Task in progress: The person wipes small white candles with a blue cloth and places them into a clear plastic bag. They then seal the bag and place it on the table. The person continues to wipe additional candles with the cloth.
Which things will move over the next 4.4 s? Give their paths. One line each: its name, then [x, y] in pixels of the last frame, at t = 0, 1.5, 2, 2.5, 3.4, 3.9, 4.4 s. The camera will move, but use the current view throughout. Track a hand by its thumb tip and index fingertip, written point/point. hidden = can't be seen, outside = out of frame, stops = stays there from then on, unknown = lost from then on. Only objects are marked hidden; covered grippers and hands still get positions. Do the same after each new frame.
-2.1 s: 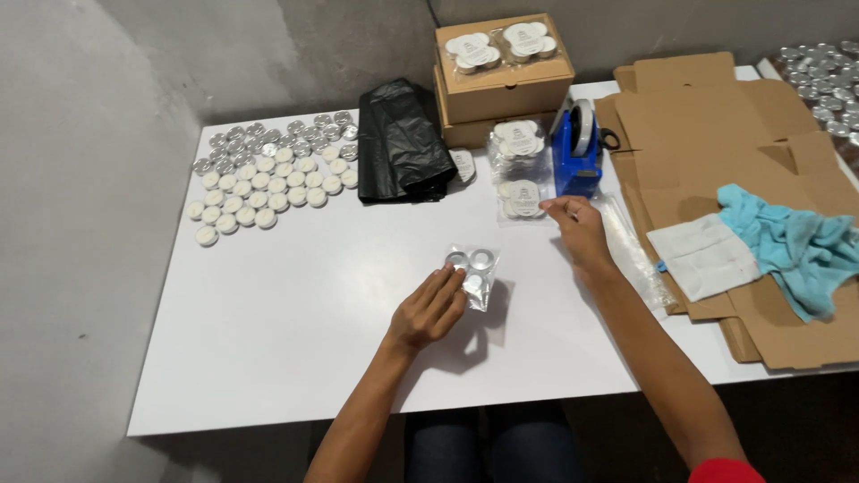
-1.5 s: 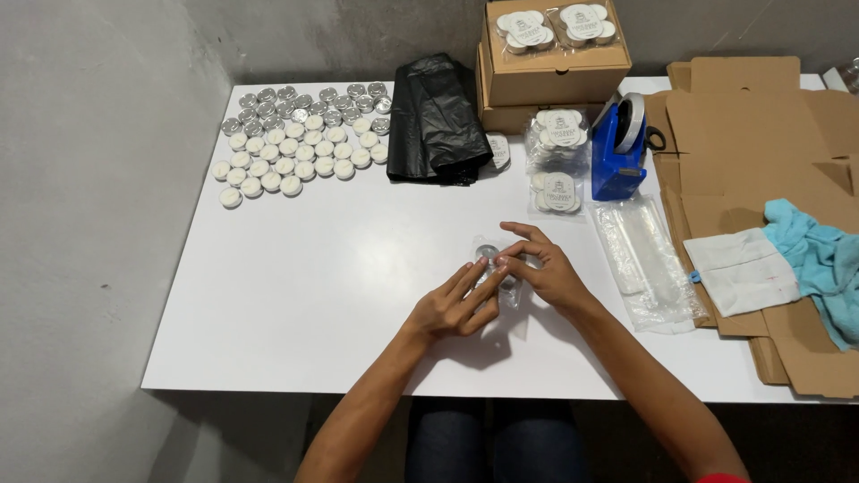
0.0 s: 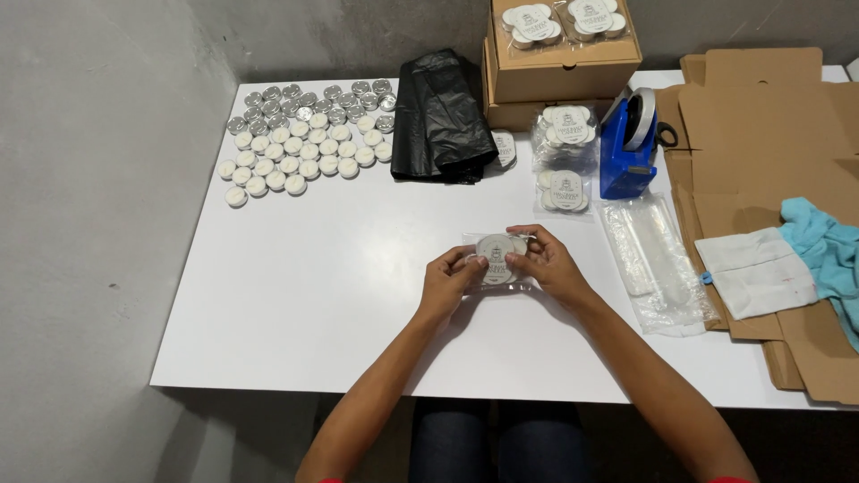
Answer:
clear bag of candles with label: [498, 260] [564, 185] [562, 183] [564, 185] [557, 186] stops
blue cloth with white end: [805, 263] [805, 263] [805, 263] [805, 263] [812, 265] [806, 251] [676, 304]
left hand: [486, 260]/[483, 248] [460, 248]/[468, 245] [458, 246]/[467, 244] [432, 219]/[439, 216] [370, 215]/[385, 218] [329, 217]/[343, 214] [279, 218]/[283, 214]
right hand: [502, 260]/[507, 231] [545, 207]/[560, 184] [558, 213]/[559, 184] [561, 210]/[564, 188] outside outside [736, 244]/[741, 212]

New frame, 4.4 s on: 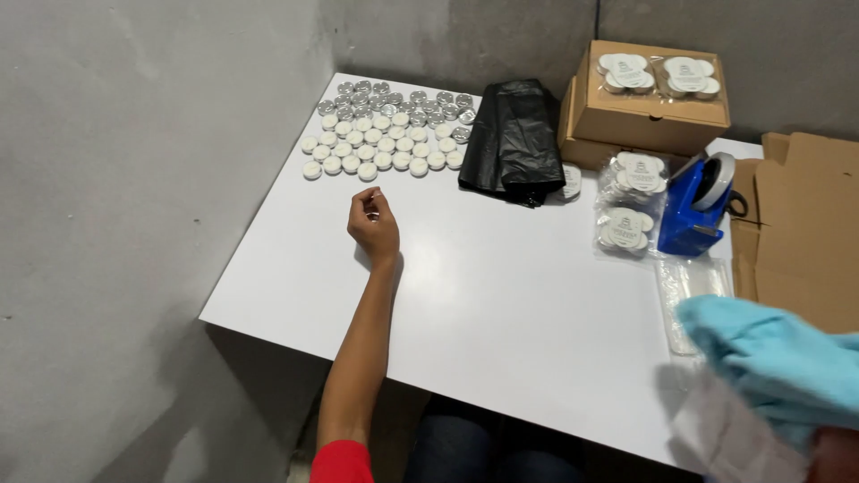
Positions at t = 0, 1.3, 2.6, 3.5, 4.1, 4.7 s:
blue cloth with white end: [765, 376] [548, 327] stops
small white tealight candle: [366, 170] [546, 244] [549, 256] [551, 261] stops
left hand: [374, 196]/[378, 193] [558, 250]/[549, 225] [558, 259]/[547, 236] [558, 262]/[548, 241] stops
right hand: [847, 332]/outside [569, 252]/[563, 236] [571, 254]/[563, 242] [564, 266]/[563, 249] stops

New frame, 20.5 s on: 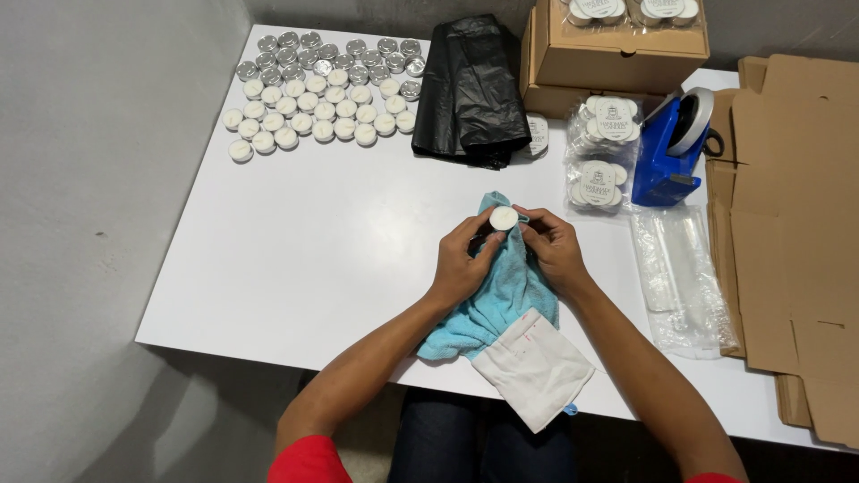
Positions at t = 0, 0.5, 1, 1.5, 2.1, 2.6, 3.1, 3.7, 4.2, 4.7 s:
small white tealight candle: [503, 219] [503, 223] [502, 225] [505, 228] [493, 208] [480, 178] stops
small white tealight candle: [365, 134] [365, 134] [365, 134] [365, 134] [365, 134] [365, 134] [365, 134] [363, 134] [462, 176] [503, 218]
left hand: [500, 234]/[495, 206] [501, 234]/[498, 206] [499, 236]/[501, 209] [498, 237]/[504, 210] [487, 219]/[483, 191] [476, 190]/[468, 172] [401, 165]/[386, 155] [371, 146]/[356, 143] [462, 191]/[448, 176] [506, 233]/[489, 209]
right hand: [516, 226]/[512, 209] [510, 231]/[507, 215] [515, 234]/[511, 219] [515, 234]/[512, 221] [516, 224]/[512, 225] [510, 230]/[506, 230] [512, 229]/[508, 230] [514, 230]/[508, 229] [516, 224]/[509, 206] [514, 227]/[512, 203]

